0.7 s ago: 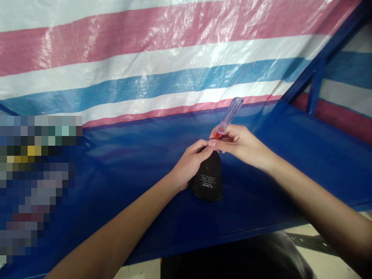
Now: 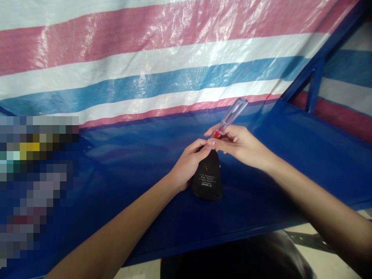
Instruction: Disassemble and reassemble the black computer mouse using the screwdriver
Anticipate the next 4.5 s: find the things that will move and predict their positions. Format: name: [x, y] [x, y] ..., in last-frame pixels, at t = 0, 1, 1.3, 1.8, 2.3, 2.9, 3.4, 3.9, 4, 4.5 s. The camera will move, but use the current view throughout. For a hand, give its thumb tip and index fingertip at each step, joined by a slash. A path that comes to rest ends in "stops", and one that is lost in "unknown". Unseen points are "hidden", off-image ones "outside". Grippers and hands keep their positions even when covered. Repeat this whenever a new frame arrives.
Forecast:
clear-handled screwdriver: [228, 119] [232, 119] [230, 119] [229, 116] [228, 118] [222, 115] [228, 114] [234, 114] [234, 114] [252, 115]
left hand: [215, 144]/[214, 148] [218, 144]/[217, 149] [216, 144]/[216, 149] [217, 149]/[218, 147] [217, 147]/[216, 150] [218, 145]/[219, 151] [218, 147]/[220, 151] [218, 149]/[219, 150] [218, 150]/[220, 150] [215, 152]/[217, 151]
right hand: [208, 142]/[208, 139] [209, 146]/[220, 145] [211, 144]/[211, 143] [208, 144]/[221, 145] [212, 144]/[217, 147] [212, 145]/[218, 149] [213, 145]/[213, 148] [214, 143]/[219, 147] [214, 142]/[220, 146] [217, 132]/[221, 135]

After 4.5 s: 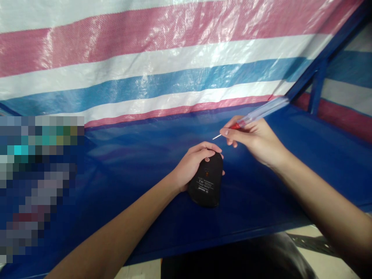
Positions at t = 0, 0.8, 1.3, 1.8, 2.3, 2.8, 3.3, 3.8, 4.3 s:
clear-handled screwdriver: [254, 116] [255, 132] [254, 134] [252, 134] [252, 135] [251, 136] [248, 137] stops

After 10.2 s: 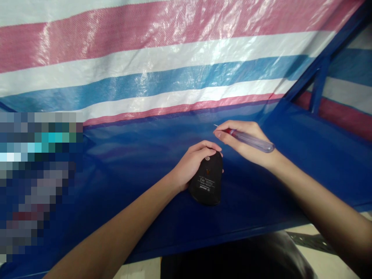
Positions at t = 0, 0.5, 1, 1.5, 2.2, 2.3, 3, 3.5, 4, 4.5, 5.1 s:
clear-handled screwdriver: [246, 138] [246, 138] [246, 138] [244, 138] [253, 127] [253, 126] [229, 118] [230, 117] [239, 124] [233, 121] [243, 120]
right hand: [217, 134]/[214, 136] [216, 134]/[214, 137] [217, 134]/[215, 137] [217, 135]/[215, 138] [216, 135]/[224, 153] [216, 136]/[229, 153] [217, 144]/[217, 148] [214, 145]/[218, 141] [211, 143]/[225, 144] [215, 146]/[217, 149] [219, 141]/[220, 143]

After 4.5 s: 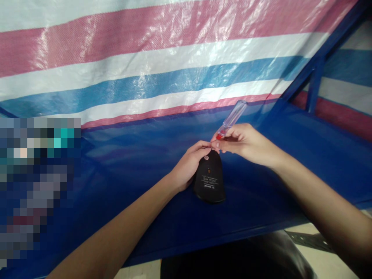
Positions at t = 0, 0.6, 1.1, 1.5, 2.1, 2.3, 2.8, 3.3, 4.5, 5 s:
clear-handled screwdriver: [230, 122] [240, 121] [230, 123] [241, 116] [245, 120] [241, 144] [231, 158] stops
black mouse body (base): [210, 177] [211, 178] [211, 178] [211, 176] [211, 177] [211, 177] [208, 171] [203, 148] [216, 144] [218, 144]
black mouse top cover: hidden hidden hidden hidden hidden hidden hidden [203, 141] [217, 138] [218, 139]
left hand: [213, 148]/[215, 149] [214, 152]/[215, 149] [219, 157]/[220, 152] [218, 156]/[216, 149] [216, 155]/[215, 147] [215, 154]/[215, 148] [207, 146]/[208, 143] [194, 133]/[212, 137] [217, 148]/[206, 132] [217, 150]/[208, 133]
right hand: [212, 147]/[215, 150] [216, 142]/[217, 144] [212, 147]/[216, 153] [215, 138]/[220, 142] [223, 134]/[224, 136] [229, 141]/[223, 140] [232, 139]/[219, 134] [200, 158]/[196, 138] [220, 154]/[213, 132] [219, 149]/[212, 135]

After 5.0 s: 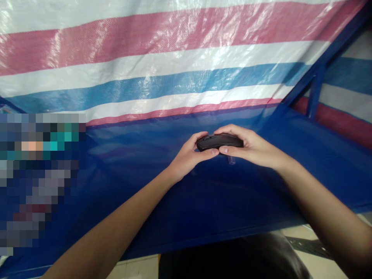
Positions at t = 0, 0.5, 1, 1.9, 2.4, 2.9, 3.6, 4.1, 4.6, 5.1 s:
black mouse body (base): [219, 145] [218, 153] [212, 150] stops
black mouse top cover: [220, 139] [220, 145] [214, 143] [238, 129] [249, 130] stops
green and orange circuit board: hidden hidden hidden [206, 148] [208, 142] [212, 137] [212, 136] [212, 142] [216, 137] [213, 143]
left hand: [219, 150]/[210, 134] [215, 162]/[212, 138] [207, 160]/[204, 133] [202, 150]/[201, 141] [201, 140]/[201, 135] [207, 142]/[207, 132] [208, 144]/[203, 128] [208, 146]/[209, 141] [206, 144]/[204, 128] [207, 146]/[206, 140]
right hand: [220, 150]/[214, 136] [217, 157]/[211, 142] [212, 154]/[207, 138] [232, 129]/[235, 117] [210, 150]/[204, 138] [217, 134]/[211, 131] [216, 132]/[218, 143] [213, 135]/[211, 146] [217, 139]/[216, 146] [215, 140]/[210, 140]

